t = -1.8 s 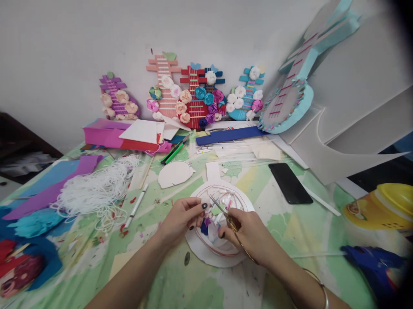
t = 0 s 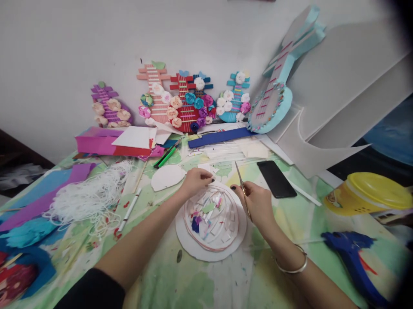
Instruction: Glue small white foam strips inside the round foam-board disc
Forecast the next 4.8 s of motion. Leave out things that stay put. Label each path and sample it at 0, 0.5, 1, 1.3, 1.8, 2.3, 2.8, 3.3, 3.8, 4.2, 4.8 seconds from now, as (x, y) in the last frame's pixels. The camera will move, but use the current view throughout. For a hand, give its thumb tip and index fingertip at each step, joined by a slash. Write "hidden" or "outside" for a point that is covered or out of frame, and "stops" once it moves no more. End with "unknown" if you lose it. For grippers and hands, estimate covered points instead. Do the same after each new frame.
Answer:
gold-handled scissors: (243, 190) (244, 190) (244, 190) (243, 189) (233, 191) (229, 198) (227, 199) stops
rounded white foam-board offcut: (168, 178) (168, 178) (168, 178) (168, 178) (172, 179) (199, 190) (198, 194) (200, 197) (199, 199) (200, 201) (199, 202)
left hand: (212, 180)/(213, 180) (217, 200)/(217, 199) (221, 184)/(223, 181) (197, 168)/(196, 161) (172, 174)/(164, 171) (194, 181)/(191, 175) (193, 187)/(191, 179) (197, 188)/(195, 181) (196, 189)/(196, 184) stops
right hand: (233, 184)/(243, 198) (232, 185)/(244, 197) (233, 186)/(246, 197) (231, 186)/(244, 196) (226, 194)/(229, 194) (222, 198)/(224, 204) (217, 201)/(231, 212) (217, 200)/(232, 213) (220, 198)/(224, 213) (219, 200)/(230, 214) (222, 198)/(229, 213)

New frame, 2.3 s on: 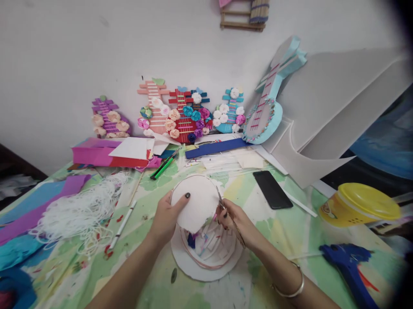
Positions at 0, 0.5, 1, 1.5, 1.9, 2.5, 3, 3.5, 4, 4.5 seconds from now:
gold-handled scissors: (225, 210) (223, 212) (224, 213) (223, 212) (224, 214) (224, 215) (233, 218) (225, 216) (222, 220) (221, 222)
rounded white foam-board offcut: (195, 203) (193, 207) (195, 210) (195, 212) (195, 214) (195, 216) (192, 219) (190, 212) (191, 219) (193, 224)
left hand: (190, 194)/(188, 186) (189, 199)/(187, 191) (193, 201)/(191, 193) (192, 202)/(192, 195) (192, 204)/(192, 196) (193, 205)/(192, 197) (194, 207)/(196, 206) (186, 197)/(187, 193) (191, 202)/(189, 201) (193, 206)/(193, 207)
right hand: (218, 210)/(220, 217) (213, 214)/(227, 225) (213, 213)/(228, 226) (216, 211)/(221, 226) (215, 213)/(226, 227) (218, 211)/(225, 226) (239, 191)/(227, 214) (214, 223)/(216, 221) (211, 229)/(222, 236) (208, 232)/(227, 231)

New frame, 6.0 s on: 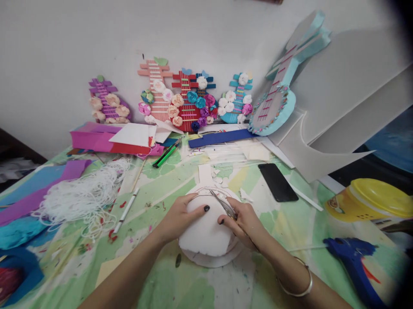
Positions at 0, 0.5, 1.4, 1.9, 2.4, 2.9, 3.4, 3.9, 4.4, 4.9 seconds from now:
gold-handled scissors: (230, 211) (252, 187) (248, 192) (229, 194) (236, 199) (241, 199) (239, 199) stops
rounded white foam-board offcut: (206, 227) (195, 217) (179, 191) (176, 195) stops
small white foam strip: hidden hidden hidden (213, 210) (214, 189) (227, 186) (227, 185) (227, 185) (224, 181) (230, 181)
left hand: (208, 205)/(209, 203) (197, 196)/(198, 194) (176, 187)/(166, 177) (214, 209)/(213, 214) (206, 191)/(204, 192) (224, 187)/(222, 189) (226, 185)/(224, 188) (224, 186)/(223, 190) (222, 182)/(220, 188) (229, 181)/(228, 185)
right hand: (217, 218)/(224, 216) (241, 187)/(246, 195) (232, 197)/(237, 190) (212, 217)/(214, 199) (229, 201)/(229, 203) (232, 199)/(237, 208) (230, 200)/(240, 211) (231, 196)/(240, 212) stops

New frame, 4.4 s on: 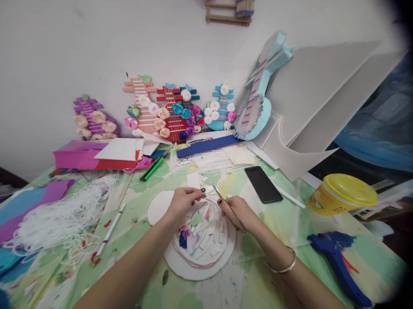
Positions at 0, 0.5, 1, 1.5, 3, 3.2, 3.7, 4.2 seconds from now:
gold-handled scissors: (223, 202) (223, 202) (224, 204) (256, 183) (233, 196) (235, 193) (232, 194) (231, 198)
small white foam strip: (209, 189) (214, 188) (215, 189) (216, 187) (222, 184) (219, 180) (225, 182) (225, 185)
left hand: (206, 190)/(206, 196) (213, 189)/(212, 193) (214, 190)/(213, 196) (219, 193)/(224, 188) (222, 186)/(221, 184) (220, 181)/(217, 179) (227, 185)/(224, 183) (225, 188)/(223, 188)
right hand: (217, 199)/(224, 218) (215, 202)/(223, 217) (215, 202)/(226, 218) (245, 178)/(247, 182) (223, 195)/(233, 208) (225, 191)/(234, 205) (224, 194)/(234, 204) (220, 197)/(232, 209)

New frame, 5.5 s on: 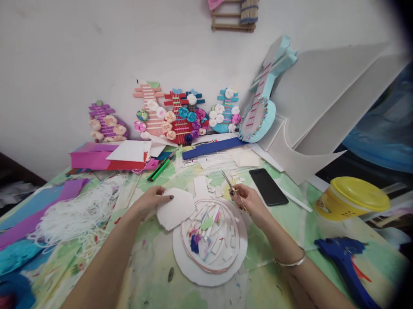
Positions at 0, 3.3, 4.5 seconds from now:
gold-handled scissors: (233, 190) (253, 204) (253, 204)
rounded white foam-board offcut: (176, 209) (130, 220) (165, 260)
left hand: (175, 196)/(169, 193) (139, 197)/(140, 195) (168, 214)/(168, 216)

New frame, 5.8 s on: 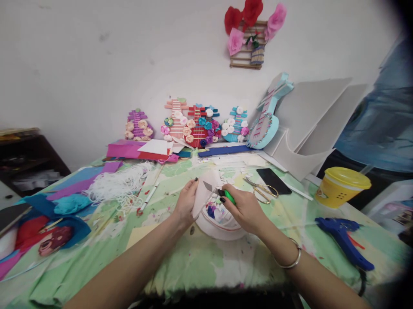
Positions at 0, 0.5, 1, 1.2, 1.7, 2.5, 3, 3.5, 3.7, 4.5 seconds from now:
rounded white foam-board offcut: hidden (203, 194) (198, 202) (198, 203) (198, 202) (198, 211) (200, 216) (198, 215) (197, 214) (200, 219)
green utility knife: (223, 194) (223, 197) (218, 204) (218, 205) (219, 204) (215, 213) (215, 215) (215, 211) (216, 209) (218, 208)
right hand: (221, 198)/(221, 196) (220, 202)/(220, 197) (216, 209)/(218, 204) (216, 210)/(218, 205) (217, 209)/(219, 207) (213, 219)/(213, 211) (212, 221)/(203, 205) (215, 216)/(205, 203) (215, 214)/(208, 204) (216, 214)/(208, 201)

